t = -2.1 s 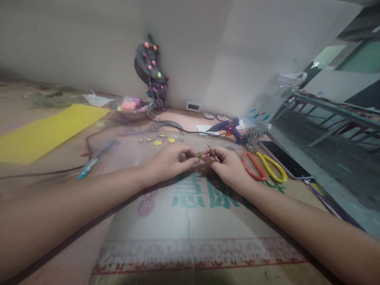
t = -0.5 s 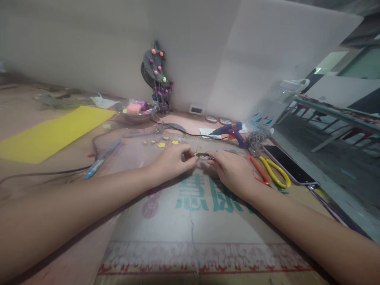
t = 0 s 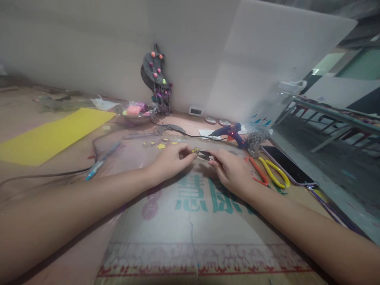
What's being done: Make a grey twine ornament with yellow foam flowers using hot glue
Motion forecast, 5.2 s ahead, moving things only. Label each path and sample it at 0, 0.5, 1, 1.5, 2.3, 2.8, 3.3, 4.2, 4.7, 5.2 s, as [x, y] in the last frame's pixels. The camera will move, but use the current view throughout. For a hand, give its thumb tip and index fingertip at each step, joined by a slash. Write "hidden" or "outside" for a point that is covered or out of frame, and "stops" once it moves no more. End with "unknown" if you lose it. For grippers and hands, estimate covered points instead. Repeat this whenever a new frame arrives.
pink thread snips: [207, 156] [205, 157] [205, 157] [205, 156] [205, 156] [196, 169] [196, 169] [216, 160] [210, 155] [207, 156]
small twine and yellow foam flower piece: [195, 150] [195, 144] [195, 145] [195, 146] [196, 148] [194, 146] [195, 148] [203, 160] [201, 154] [200, 153]
left hand: [196, 154]/[191, 160] [195, 149]/[193, 156] [196, 150]/[195, 152] [194, 149]/[193, 153] [196, 151]/[191, 157] [193, 149]/[189, 155] [195, 151]/[191, 157] [202, 164]/[199, 167] [198, 152]/[195, 158] [197, 152]/[195, 156]
right hand: [210, 161]/[205, 153] [208, 162]/[203, 155] [208, 162]/[203, 155] [208, 161]/[204, 154] [208, 161]/[205, 153] [201, 171]/[198, 166] [203, 169]/[199, 167] [206, 161]/[204, 163] [211, 160]/[207, 155] [212, 159]/[207, 156]

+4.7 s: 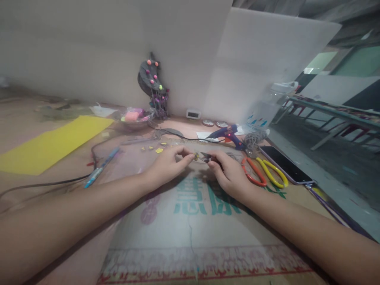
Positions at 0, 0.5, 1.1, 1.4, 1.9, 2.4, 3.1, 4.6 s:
pink thread snips: [207, 158] [204, 158] [205, 159] [206, 158] [192, 186] stops
blue hot glue gun: [226, 134] [226, 134] [226, 134] [226, 134] [226, 134] [226, 134] [225, 133] [222, 161]
small twine and yellow foam flower piece: [198, 157] [197, 156] [197, 156] [194, 152] [191, 149] [192, 149] [193, 152] [193, 156]
left hand: [195, 155]/[192, 161] [194, 155]/[192, 160] [194, 157]/[192, 162] [191, 152]/[190, 156] [188, 149]/[188, 152] [190, 150]/[189, 154] [190, 153]/[190, 155] [190, 156]/[188, 160]
right hand: [208, 162]/[205, 158] [209, 161]/[204, 158] [209, 162]/[203, 159] [209, 164]/[203, 157] [204, 169]/[200, 164] [219, 147]/[221, 150] [226, 139]/[228, 135] [216, 167]/[221, 169]

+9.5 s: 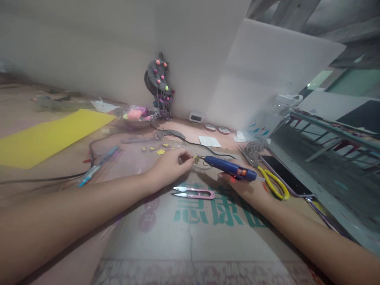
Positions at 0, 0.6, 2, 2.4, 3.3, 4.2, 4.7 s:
blue hot glue gun: [230, 168] [229, 169] [226, 135] stops
small twine and yellow foam flower piece: [197, 160] [196, 161] [192, 150] [192, 150] [198, 164] [201, 168] [199, 168]
left hand: [193, 161]/[190, 164] [193, 161]/[190, 164] [190, 152]/[188, 156] [190, 151]/[188, 156] [194, 165]/[193, 169] [197, 168]/[197, 171] [195, 167]/[201, 160]
right hand: [220, 172]/[223, 173] [219, 173]/[224, 176] [230, 138]/[239, 131] [195, 170]/[197, 167] [210, 166]/[207, 169] [205, 168]/[202, 170] [207, 166]/[204, 168]

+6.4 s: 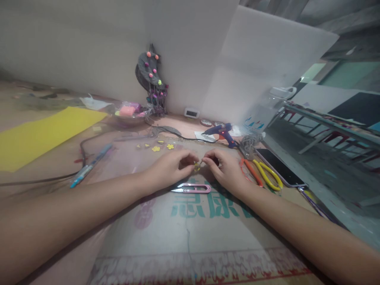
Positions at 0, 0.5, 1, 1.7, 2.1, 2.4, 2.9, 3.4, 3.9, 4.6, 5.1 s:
left hand: [196, 167]/[199, 166] [195, 166]/[198, 165] [194, 166]/[198, 165] [192, 167]/[198, 165] [196, 166]/[197, 167] [195, 165]/[195, 169] [193, 160]/[193, 165] [192, 159]/[193, 163] [192, 159]/[193, 163] stops
right hand: [204, 159]/[204, 161] [202, 165]/[199, 160] [201, 164]/[204, 166] [202, 162]/[201, 165] [202, 162]/[202, 166] [201, 162]/[202, 167] [203, 162]/[201, 164] [199, 160]/[196, 157] [200, 158]/[197, 158] [198, 160]/[199, 162] [199, 160]/[198, 162]

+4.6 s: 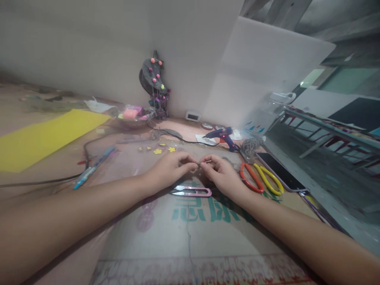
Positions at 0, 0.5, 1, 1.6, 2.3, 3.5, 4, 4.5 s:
left hand: [196, 165]/[197, 169] [196, 164]/[194, 168] [197, 165]/[196, 167] [197, 164]/[195, 166] [196, 163]/[193, 171] [189, 158]/[189, 166] [195, 163]/[192, 169] [196, 164]/[193, 170]
right hand: [200, 164]/[200, 165] [200, 163]/[199, 165] [198, 167]/[197, 168] [198, 167]/[196, 168] [198, 167]/[197, 168] [197, 169]/[196, 172] stops

